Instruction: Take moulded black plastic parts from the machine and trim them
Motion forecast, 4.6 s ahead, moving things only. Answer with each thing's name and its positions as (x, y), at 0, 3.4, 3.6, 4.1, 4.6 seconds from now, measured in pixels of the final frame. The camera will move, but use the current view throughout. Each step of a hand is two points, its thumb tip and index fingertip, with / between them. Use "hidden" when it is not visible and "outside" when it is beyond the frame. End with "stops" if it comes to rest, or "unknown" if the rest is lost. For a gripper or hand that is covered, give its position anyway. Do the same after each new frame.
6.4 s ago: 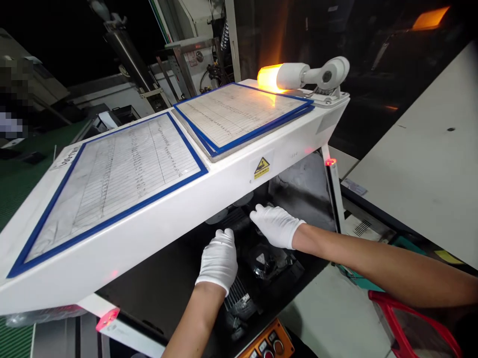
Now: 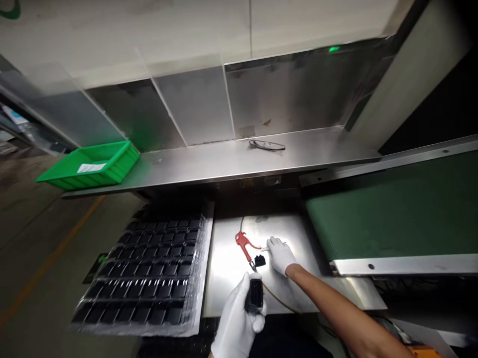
black moulded plastic housing: (255, 294) (268, 291) (267, 292) (266, 294) (265, 295)
white-handled trimming knife: hidden (317, 308) (306, 325) (287, 319) (285, 310)
left hand: (248, 271)/(262, 292) (259, 262)/(279, 288) (256, 263)/(278, 285) unknown

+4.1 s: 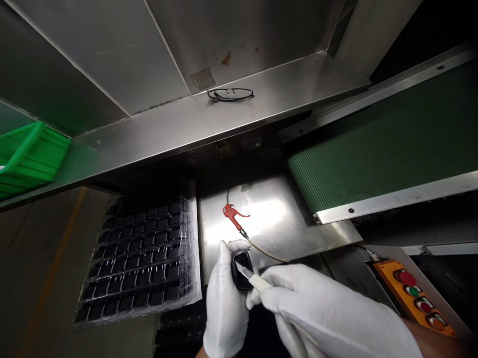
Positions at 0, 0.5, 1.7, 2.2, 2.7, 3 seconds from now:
black moulded plastic housing: (243, 268) (243, 269) (243, 257) (233, 256) (237, 272) (241, 285)
white-handled trimming knife: (265, 288) (261, 282) (259, 271) (262, 275) (294, 277) (282, 290)
right hand: (248, 296)/(266, 317) (239, 298)/(279, 328) (254, 280)/(289, 306) (252, 280)/(276, 285) (280, 283)/(274, 280) (270, 296)/(253, 298)

